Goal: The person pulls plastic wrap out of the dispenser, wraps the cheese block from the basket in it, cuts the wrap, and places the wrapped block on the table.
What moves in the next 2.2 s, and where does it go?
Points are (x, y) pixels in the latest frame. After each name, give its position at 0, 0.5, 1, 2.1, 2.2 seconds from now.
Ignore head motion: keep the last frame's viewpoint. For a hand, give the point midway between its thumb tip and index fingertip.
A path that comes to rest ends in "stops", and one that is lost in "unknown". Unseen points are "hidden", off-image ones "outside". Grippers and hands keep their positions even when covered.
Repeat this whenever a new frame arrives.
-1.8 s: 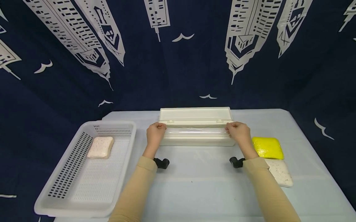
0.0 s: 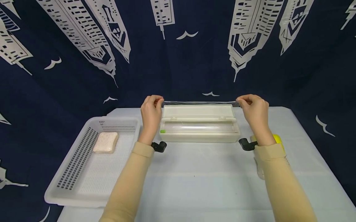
clear plastic wrap sheet: (200, 112) (202, 103) (203, 98) (202, 163) hidden
left hand: (167, 98) (164, 84) (160, 76) (162, 180) unknown
right hand: (242, 98) (252, 81) (259, 72) (255, 190) unknown

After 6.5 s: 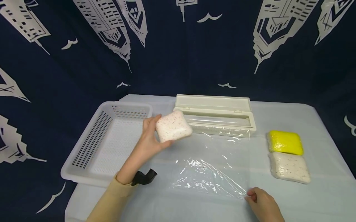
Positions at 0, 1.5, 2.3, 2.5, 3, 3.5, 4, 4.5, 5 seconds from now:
white speckled cheese block: (174, 127) (211, 167) stops
clear plastic wrap sheet: (211, 163) (212, 161) (211, 160) (211, 160) (211, 161) (211, 157) stops
left hand: (169, 128) (209, 166) (181, 186) (180, 188) (179, 184) (181, 177) (180, 167) (181, 167) (176, 164)
right hand: (251, 198) (250, 197) (251, 194) (250, 194) (252, 197) (256, 188) (256, 178) (251, 179) (253, 174)

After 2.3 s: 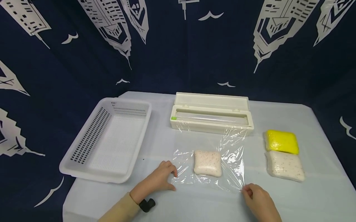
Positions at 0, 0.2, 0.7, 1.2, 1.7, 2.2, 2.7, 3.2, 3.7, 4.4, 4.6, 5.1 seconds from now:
white speckled cheese block: (207, 163) (207, 163) (207, 163) (207, 163) (207, 163) (207, 163) (207, 163) (207, 163) (208, 163) (210, 157) (211, 153) (210, 142)
clear plastic wrap sheet: (209, 158) (209, 158) (209, 159) (209, 154) (210, 153) (210, 156) (209, 156) (210, 156) (210, 155) (211, 150) (211, 146) (210, 139)
left hand: (179, 183) (178, 185) (177, 181) (179, 174) (179, 164) (180, 164) (175, 162) (197, 174) (198, 172) (198, 163) (201, 156) (203, 137)
right hand: (248, 192) (247, 191) (249, 195) (253, 186) (253, 176) (248, 177) (250, 172) (227, 179) (225, 178) (230, 168) (228, 160) (224, 141)

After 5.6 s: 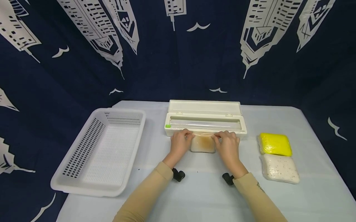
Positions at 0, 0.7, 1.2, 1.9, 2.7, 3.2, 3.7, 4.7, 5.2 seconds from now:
green sliding cutter tab: (168, 126) (168, 126) (168, 126) (169, 126) (197, 128) (220, 129) (240, 130) (243, 130) (245, 131)
left hand: (198, 134) (178, 122) (179, 125) (179, 126) (179, 125) (179, 125) (180, 125) (179, 131) (179, 135)
right hand: (217, 137) (201, 125) (175, 126) (176, 127) (203, 128) (225, 129) (244, 130) (238, 134) (240, 139)

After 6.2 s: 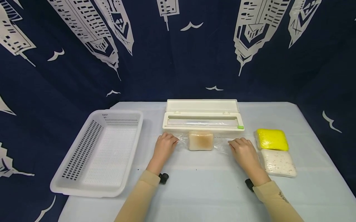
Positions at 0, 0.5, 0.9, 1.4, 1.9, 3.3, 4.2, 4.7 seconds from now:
white speckled cheese block: (201, 141) (201, 141) (201, 141) (200, 141) (201, 142) (200, 165) stops
clear plastic wrap sheet: (202, 142) (200, 142) (199, 141) (200, 141) (202, 142) (200, 164) stops
right hand: (234, 144) (226, 132) (207, 133) (206, 136) (214, 138) (218, 160) (220, 164) (218, 162)

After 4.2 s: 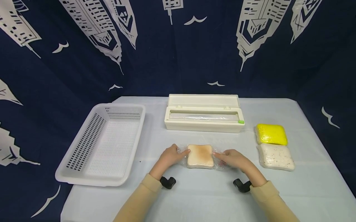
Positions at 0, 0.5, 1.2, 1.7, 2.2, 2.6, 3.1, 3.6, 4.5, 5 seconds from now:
left hand: (187, 151) (191, 154) (188, 147) (189, 151) (187, 150) (190, 149) (203, 157) (211, 162) (194, 151) (193, 152)
right hand: (221, 158) (219, 156) (221, 151) (221, 156) (223, 156) (222, 156) (219, 155) (219, 155) (218, 151) (201, 165)

